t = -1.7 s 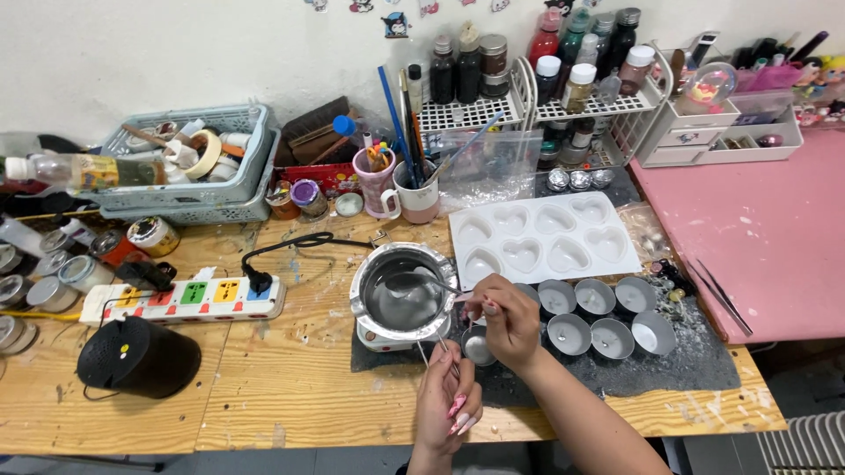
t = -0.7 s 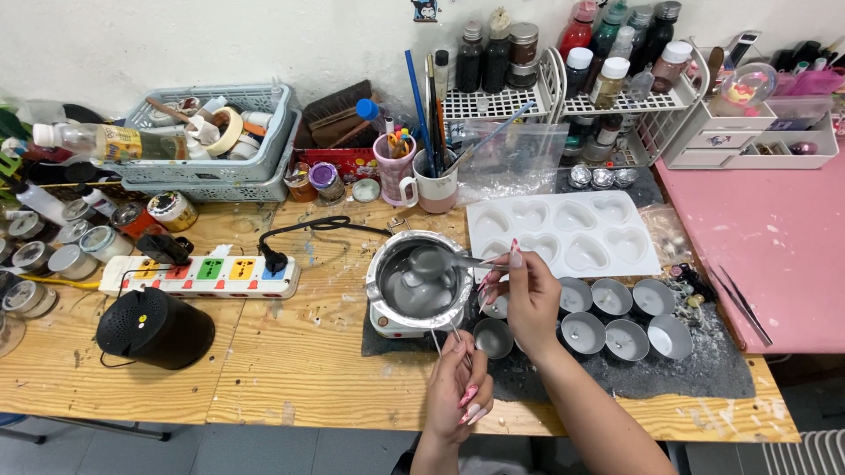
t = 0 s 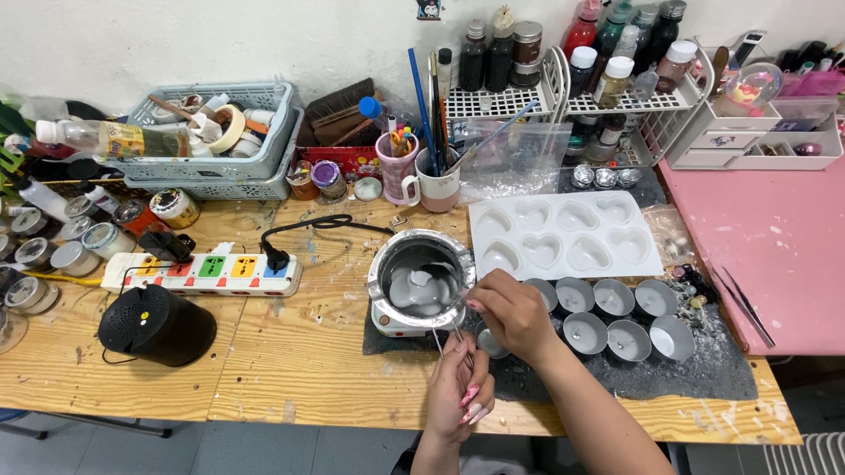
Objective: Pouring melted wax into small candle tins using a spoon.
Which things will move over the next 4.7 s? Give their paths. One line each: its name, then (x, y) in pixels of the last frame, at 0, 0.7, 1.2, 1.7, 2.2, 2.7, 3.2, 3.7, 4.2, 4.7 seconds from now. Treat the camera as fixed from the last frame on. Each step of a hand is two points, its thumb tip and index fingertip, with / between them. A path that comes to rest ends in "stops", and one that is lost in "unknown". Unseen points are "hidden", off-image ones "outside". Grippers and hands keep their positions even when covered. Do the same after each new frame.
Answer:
metal spoon: (456, 300) (471, 278) (451, 300) (450, 296) (458, 289) (455, 288) (454, 264) (454, 288) (454, 293) (457, 284)
right hand: (465, 303)/(470, 293) (506, 281)/(494, 282) (505, 311)/(495, 304) (500, 305)/(487, 305) (489, 280)/(480, 290) (502, 259)/(486, 273) (512, 263)/(493, 265) (486, 286)/(481, 289) (499, 261)/(486, 277) (513, 257)/(494, 269)

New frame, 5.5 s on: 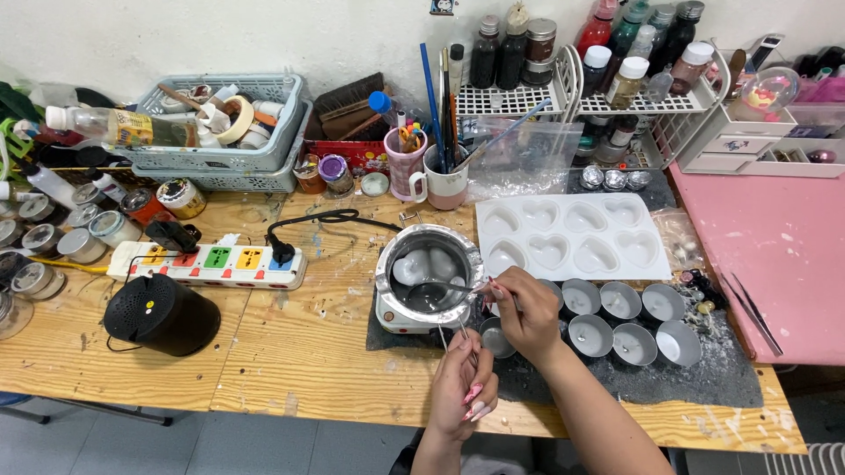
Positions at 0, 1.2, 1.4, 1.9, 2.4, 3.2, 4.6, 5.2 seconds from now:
metal spoon: (459, 288) (460, 272) (453, 290) (468, 282) (465, 274) (471, 257) (471, 260) (460, 294)
right hand: (495, 286)/(493, 287) (502, 273)/(499, 272) (472, 302)/(472, 288) (505, 288)/(502, 287) (492, 279)/(487, 277) (528, 253)/(506, 260) (521, 257)/(503, 262) (480, 313)/(486, 307)

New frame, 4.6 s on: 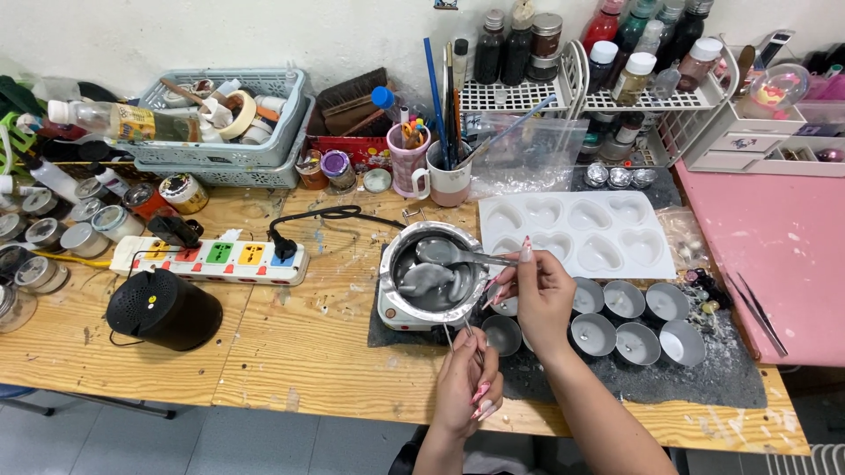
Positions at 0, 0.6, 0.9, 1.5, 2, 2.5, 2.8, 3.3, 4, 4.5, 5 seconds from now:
metal spoon: (475, 257) (464, 292) (468, 277) (462, 287) (477, 252) (470, 278) (462, 287) (483, 252) (484, 274) stops
right hand: (525, 254)/(507, 259) (484, 310)/(491, 305) (486, 312)/(494, 300) (505, 268)/(491, 281) (534, 257)/(515, 260) (503, 278)/(496, 278) (510, 260)/(498, 273) (539, 267)/(520, 270) (524, 271)/(511, 281) (537, 279)/(524, 281) (521, 274)/(509, 275)

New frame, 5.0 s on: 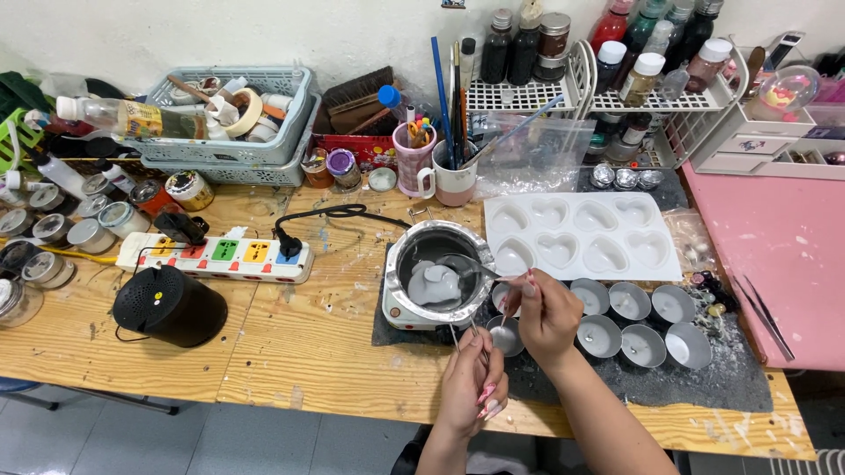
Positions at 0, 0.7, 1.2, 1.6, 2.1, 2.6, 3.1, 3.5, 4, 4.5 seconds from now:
metal spoon: (486, 272) (460, 298) (475, 272) (465, 278) (476, 284) (469, 283) (462, 278) (456, 279) (454, 279) (448, 280)
right hand: (527, 277)/(514, 277) (492, 323)/(490, 314) (502, 289)/(504, 290) (502, 277)/(487, 278) (510, 301)/(508, 298) (475, 304)/(479, 294) (472, 297)/(474, 287) (459, 300)/(465, 293) (461, 303)/(465, 293) (449, 301)/(460, 295)

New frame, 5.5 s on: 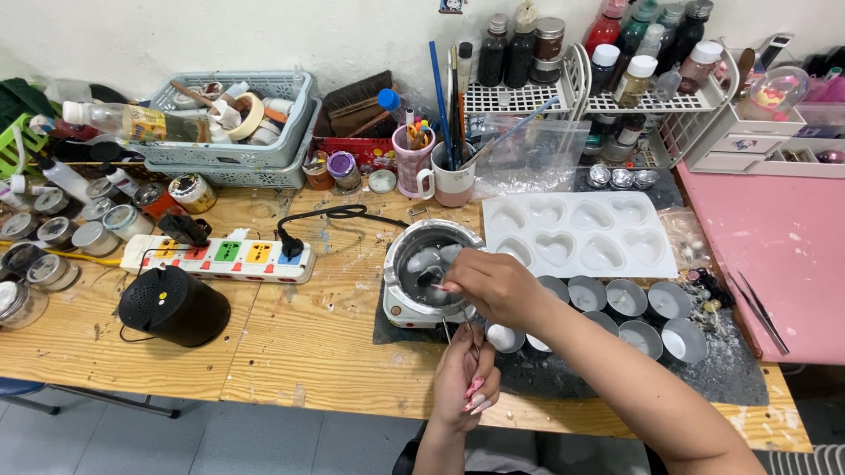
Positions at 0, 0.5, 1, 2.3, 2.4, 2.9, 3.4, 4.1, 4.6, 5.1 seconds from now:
metal spoon: (436, 277) (452, 258) (474, 263) (486, 241) (484, 240) (479, 282) (471, 280) (480, 267) (473, 285) (486, 252)
right hand: (442, 291)/(451, 284) (478, 238)/(469, 249) (507, 256)/(498, 259) (557, 231)/(533, 240) (549, 243)/(526, 246) (510, 275)/(502, 279) (520, 251)/(503, 265) (529, 277)/(516, 272) (508, 275)/(498, 279) (543, 248)/(524, 253)

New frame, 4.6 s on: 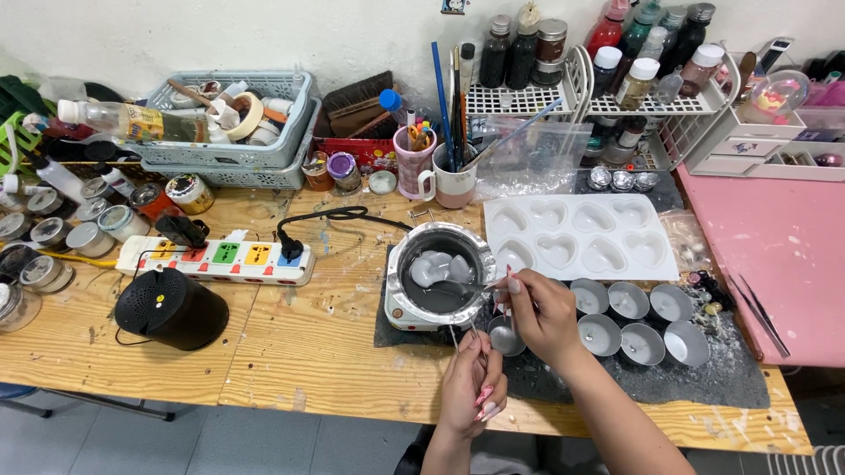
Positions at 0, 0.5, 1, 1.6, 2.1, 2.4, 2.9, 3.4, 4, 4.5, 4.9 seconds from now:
metal spoon: (475, 289) (488, 256) (477, 288) (482, 263) (472, 292) (473, 286) (484, 263) (477, 289) (475, 274) (473, 292) (473, 286)
right hand: (511, 280)/(501, 283) (547, 253)/(527, 257) (510, 285)/(502, 284) (541, 254)/(521, 260) (509, 294)/(502, 291) (508, 275)/(502, 275) (542, 251)/(524, 259) (518, 291)/(511, 285) (533, 255)/(514, 265) (513, 294)/(505, 288) (517, 262)/(504, 274)

